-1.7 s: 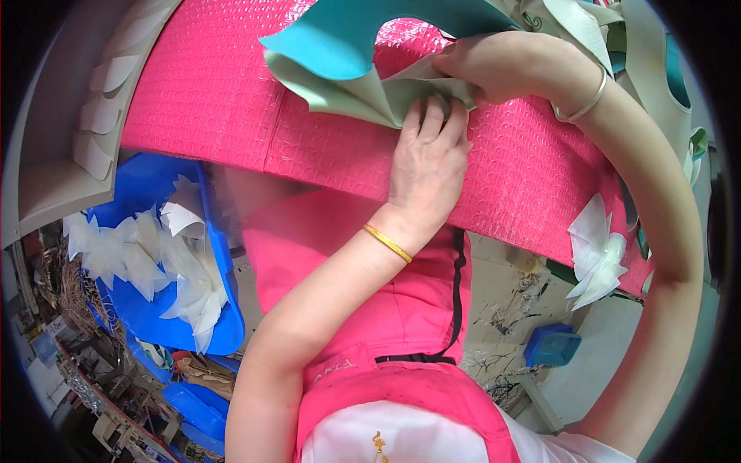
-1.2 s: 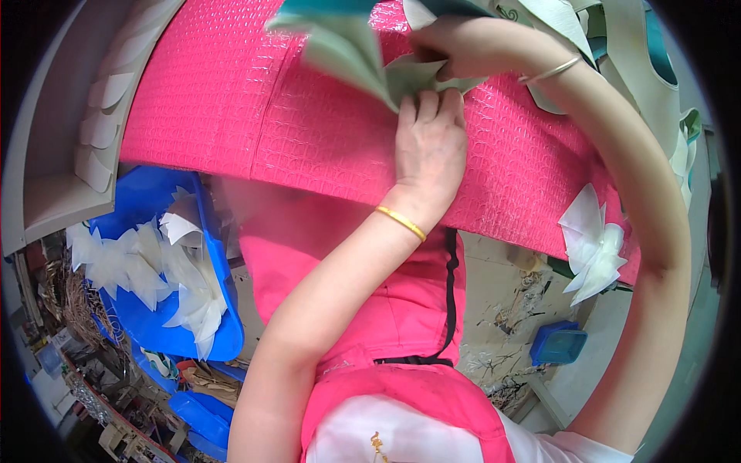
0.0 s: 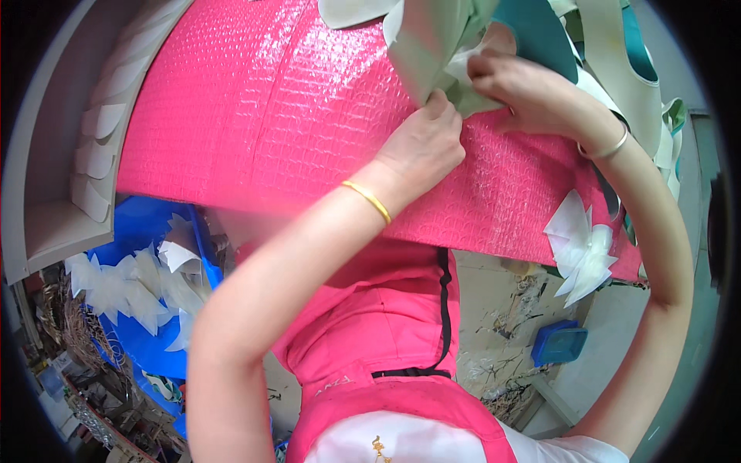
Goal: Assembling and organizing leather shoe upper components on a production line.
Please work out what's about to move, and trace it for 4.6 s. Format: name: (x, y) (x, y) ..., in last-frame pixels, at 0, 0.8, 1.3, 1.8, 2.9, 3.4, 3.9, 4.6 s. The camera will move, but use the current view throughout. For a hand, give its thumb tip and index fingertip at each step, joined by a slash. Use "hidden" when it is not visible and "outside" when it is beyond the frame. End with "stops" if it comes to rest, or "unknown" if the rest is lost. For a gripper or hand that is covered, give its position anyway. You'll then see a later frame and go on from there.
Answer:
mint green leather shoe upper: (446, 52) (369, 96) (365, 99) (401, 96) (377, 108) (378, 109) (392, 110) (404, 146)
left hand: (434, 137)/(434, 127) (347, 201)/(359, 180) (365, 206)/(377, 173) (378, 202)/(393, 171) (397, 213)/(399, 177) (422, 199)/(421, 162) (439, 187)/(430, 152) (357, 236)/(357, 201)
right hand: (484, 102)/(474, 86) (391, 152)/(384, 136) (399, 157)/(389, 139) (435, 138)/(415, 117) (409, 150)/(394, 134) (418, 139)/(405, 127) (428, 119)/(419, 109) (422, 211)/(397, 173)

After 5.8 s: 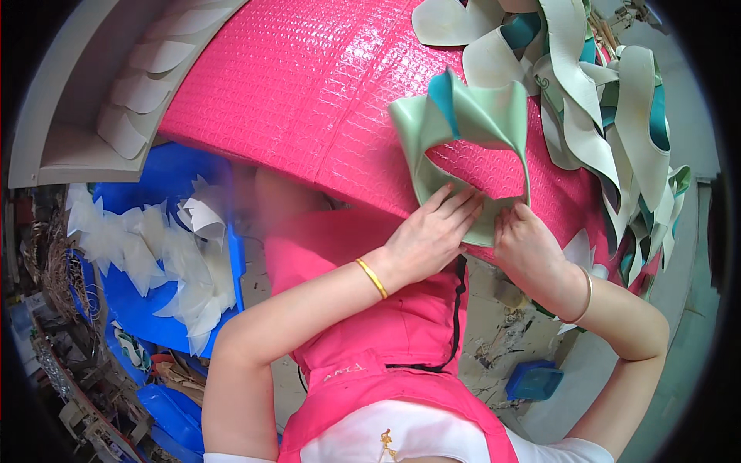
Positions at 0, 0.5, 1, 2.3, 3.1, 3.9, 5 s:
mint green leather shoe upper: (463, 133) (478, 136) (365, 153) (452, 174) (428, 196) (442, 213) (444, 170)
left hand: (460, 245)/(478, 206) (495, 233)/(497, 227) (327, 133)/(309, 115) (407, 185)/(413, 173) (422, 225)/(424, 198) (430, 193)/(430, 160) (512, 312)/(509, 287)
right hand: (512, 251)/(510, 227) (565, 163)/(560, 123) (397, 169)/(393, 150) (473, 185)/(465, 171) (441, 148)/(419, 134) (433, 147)/(425, 126) (458, 143)/(455, 129)

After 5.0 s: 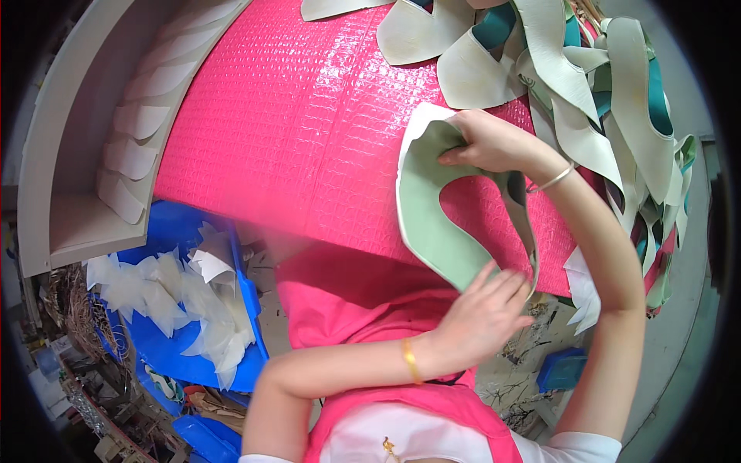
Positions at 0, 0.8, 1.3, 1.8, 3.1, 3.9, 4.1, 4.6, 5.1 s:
mint green leather shoe upper: (434, 197) (452, 237) (463, 230) (486, 229) (430, 241) (433, 259) (432, 261) (448, 232) (457, 239)
left hand: (516, 331)/(513, 306) (440, 215)/(439, 184) (451, 203)/(451, 188) (499, 162)/(498, 153) (509, 190)/(508, 189) (497, 201)/(501, 185) (498, 162)/(495, 149) (426, 240)/(435, 207) (436, 230)/(441, 203)
right hand: (445, 165)/(441, 149) (437, 160)/(443, 146) (474, 162)/(482, 150) (507, 205)/(507, 187) (523, 219)/(511, 196) (505, 259)/(506, 249) (486, 240)/(484, 202) (466, 188)/(479, 179) (468, 178)/(483, 174)

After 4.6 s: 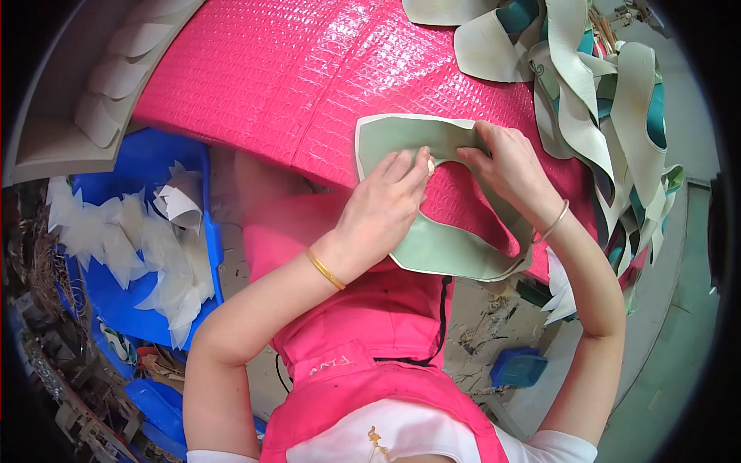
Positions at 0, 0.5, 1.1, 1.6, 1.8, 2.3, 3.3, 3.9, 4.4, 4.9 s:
mint green leather shoe upper: (440, 191) (446, 202) (457, 205) (459, 207) (461, 206) (469, 199) (444, 200) (425, 192) (437, 171) (458, 149)
left hand: (416, 196)/(431, 162) (428, 187)/(438, 160) (441, 184)/(454, 158) (445, 188)/(462, 165) (450, 189)/(465, 167) (457, 194)/(475, 171) (455, 195)/(476, 182) (442, 154)/(456, 119) (387, 133)/(387, 127) (354, 182)/(361, 158)
right hand: (464, 150)/(478, 145) (465, 144)/(480, 143) (479, 161)/(495, 155) (481, 171)/(501, 166) (489, 173)/(504, 164) (514, 224)/(518, 185) (491, 271)/(471, 231) (451, 195)/(458, 141) (500, 173)/(495, 145) (502, 195)/(484, 174)

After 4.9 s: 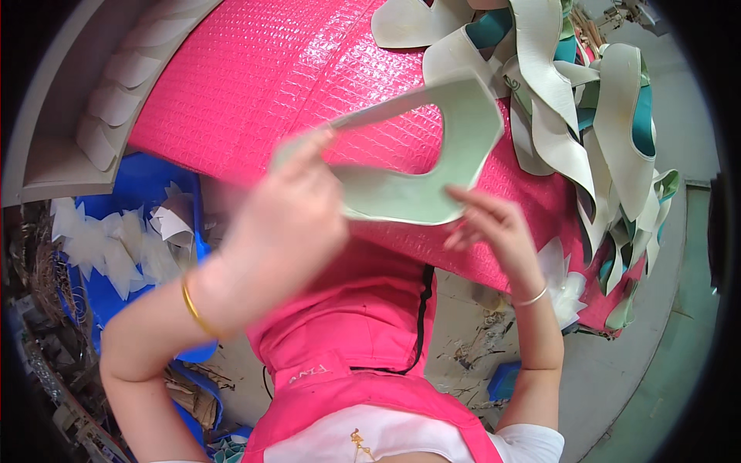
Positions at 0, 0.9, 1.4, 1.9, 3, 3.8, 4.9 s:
mint green leather shoe upper: (417, 174) (357, 170) (358, 175) (357, 175) (358, 169) (379, 165) (262, 114)
left hand: (315, 210)/(322, 188) (352, 231)/(363, 236) (353, 234)/(364, 237) (358, 230)/(366, 234) (357, 246)/(356, 234) (276, 209)/(295, 189) (252, 78)/(283, 97)
right hand: (466, 216)/(449, 196) (374, 245)/(373, 220) (369, 240)/(372, 222) (370, 233)/(374, 224) (380, 204)/(379, 196) (319, 254)/(317, 191) (289, 162)/(319, 185)

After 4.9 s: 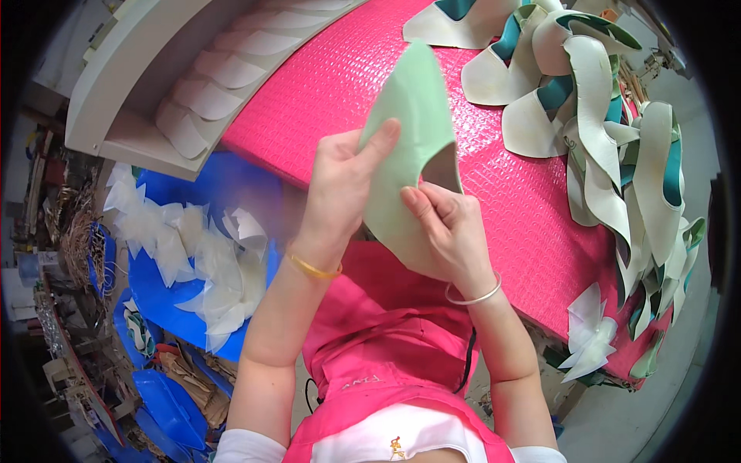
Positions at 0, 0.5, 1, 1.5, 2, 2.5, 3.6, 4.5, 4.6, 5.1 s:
mint green leather shoe upper: (411, 150) (437, 191) (495, 194) (487, 244) hidden (647, 358) (663, 310) stops
cream shoe upper with teal lining: (446, 27) (446, 27) (446, 27) (446, 27) (446, 27) (446, 27) (462, 18) outside (444, 12) outside
cream shoe upper with teal lining: (496, 75) (496, 75) (496, 75) (496, 75) (496, 75) (496, 75) (496, 75) (489, 98) (472, 96) (483, 82)
cream shoe upper with teal lining: (594, 122) (594, 122) (594, 122) (594, 122) (594, 122) (594, 122) (594, 122) (621, 85) (587, 64) (587, 64)
left hand: (393, 116)/(412, 137) (440, 132)/(448, 146) (491, 251)/(476, 246) (412, 352)/(412, 339) (494, 269)/(493, 274) (412, 195)/(397, 229) outside outside outside outside
right hand: (405, 191)/(423, 215) (429, 327)/(436, 300) (532, 186)/(517, 181) (516, 184)/(504, 194) unknown

